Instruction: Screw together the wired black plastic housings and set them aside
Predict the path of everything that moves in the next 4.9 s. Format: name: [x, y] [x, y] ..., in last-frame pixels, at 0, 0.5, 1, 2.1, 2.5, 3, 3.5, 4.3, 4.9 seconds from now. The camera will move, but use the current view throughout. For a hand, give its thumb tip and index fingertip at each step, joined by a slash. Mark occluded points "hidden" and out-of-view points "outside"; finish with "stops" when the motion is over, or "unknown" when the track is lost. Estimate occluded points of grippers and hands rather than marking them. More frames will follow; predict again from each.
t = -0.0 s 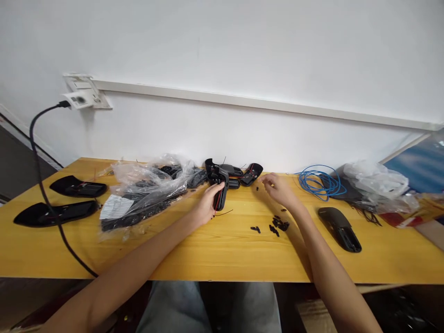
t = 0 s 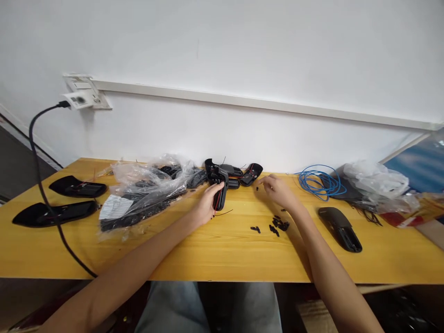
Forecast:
wired black plastic housing: [221, 190] [222, 190] hidden [226, 195] [225, 195] [223, 194] [227, 195] stops
small black plastic piece: [257, 189] [263, 193] [245, 186] [239, 190] [236, 190] [240, 189] [238, 190] [238, 190] hidden
right hand: [264, 182]/[256, 183] [267, 194]/[260, 196] [249, 189]/[246, 183] [242, 191]/[242, 184] [242, 194]/[234, 192] [242, 189]/[241, 186] [238, 190]/[240, 190] [238, 190]/[238, 188] [238, 193]/[236, 189]

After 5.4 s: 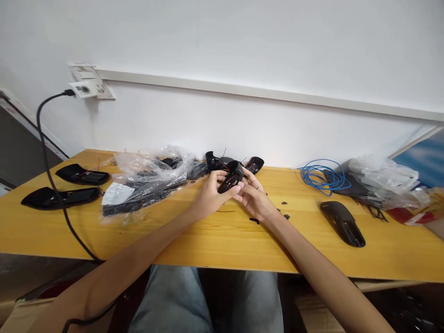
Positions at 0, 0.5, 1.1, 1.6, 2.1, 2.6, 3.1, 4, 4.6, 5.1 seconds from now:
wired black plastic housing: [231, 178] [231, 186] [232, 188] [236, 191] [234, 190] [232, 191] [233, 192] [235, 196] [234, 185] [234, 183]
left hand: [238, 187]/[229, 174] [227, 197]/[232, 178] [227, 199]/[232, 179] [232, 204]/[226, 190] [228, 204]/[229, 180] [228, 205]/[229, 182] [229, 205]/[226, 186] [229, 208]/[237, 187] [228, 196]/[232, 179] [230, 191]/[231, 178]
right hand: [239, 183]/[238, 167] [235, 200]/[240, 167] [235, 201]/[239, 173] [239, 206]/[242, 175] [235, 205]/[242, 173] [234, 202]/[241, 174] [235, 202]/[241, 179] [236, 209]/[243, 181] [235, 195]/[243, 171] [235, 190]/[241, 176]

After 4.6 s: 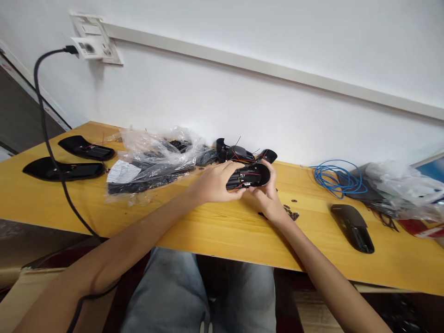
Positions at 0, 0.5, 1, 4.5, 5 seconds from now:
black plastic housing: [352, 227] [352, 227] [352, 227] [361, 212] hidden
left hand: [240, 187]/[246, 169] [241, 181]/[244, 168] [243, 181]/[247, 168] [236, 169]/[235, 150] [228, 169]/[231, 160]
right hand: [248, 187]/[260, 162] [248, 182]/[254, 168] [249, 180]/[255, 165] [348, 208]/[368, 200] unknown

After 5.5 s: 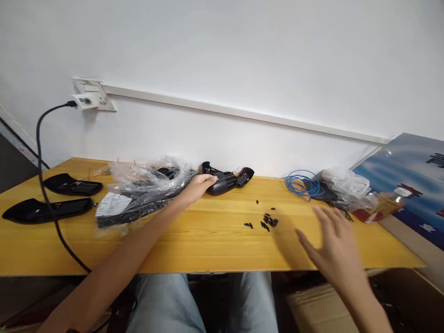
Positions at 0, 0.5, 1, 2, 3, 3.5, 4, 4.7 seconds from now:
wired black plastic housing: [222, 183] [220, 178] [212, 187] [219, 193] [219, 195] [220, 195] [226, 186] [226, 191]
left hand: [219, 177]/[218, 181] [199, 168]/[210, 174] [217, 180]/[220, 186] [227, 189]/[223, 192] [227, 190]/[217, 186] [225, 190]/[220, 186] [230, 198]/[223, 178] [222, 203]/[226, 183]
right hand: [300, 231]/[312, 207] [228, 187]/[226, 179] [233, 191]/[237, 200] [234, 193]/[232, 193] [229, 192]/[231, 190] [229, 193]/[230, 188] [232, 194]/[232, 177] [231, 203]/[234, 176]

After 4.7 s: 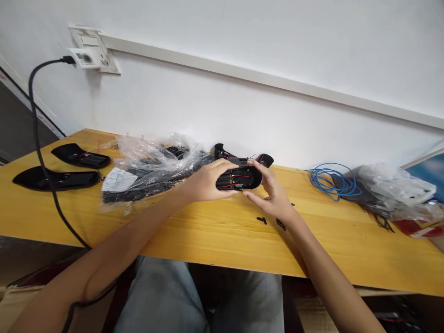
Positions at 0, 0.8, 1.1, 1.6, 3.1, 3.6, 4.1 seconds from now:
wired black plastic housing: [239, 179] [241, 184] [241, 187] [242, 187] [243, 179] [241, 179] [240, 176]
left hand: [234, 192]/[241, 169] [234, 198]/[248, 173] [236, 199]/[248, 176] [236, 200]/[248, 178] [236, 189]/[241, 171] stops
right hand: [244, 193]/[252, 162] [243, 199]/[251, 168] [241, 200]/[251, 168] [242, 201]/[249, 171] [245, 184]/[254, 165] unknown

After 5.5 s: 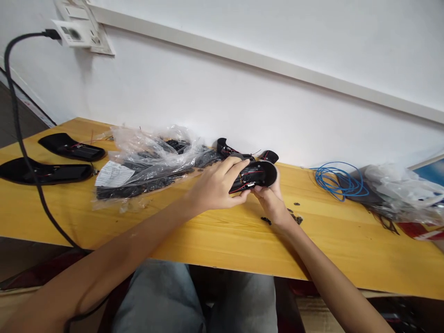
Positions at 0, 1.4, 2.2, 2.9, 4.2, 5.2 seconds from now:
wired black plastic housing: [254, 176] [358, 192] [345, 211] stops
wired black plastic housing: [268, 157] [267, 157] [240, 143] [242, 171] stops
small black plastic piece: hidden hidden [297, 192] [257, 167] [250, 171] hidden
left hand: [244, 188]/[249, 163] [275, 166]/[262, 159] [242, 139]/[247, 147] [249, 168]/[249, 167] [249, 167]/[246, 160] [251, 169]/[248, 160]
right hand: [253, 186]/[260, 162] [343, 196]/[360, 178] [299, 196]/[295, 197] [261, 170]/[257, 166] [252, 174]/[247, 170] [252, 175]/[252, 163]

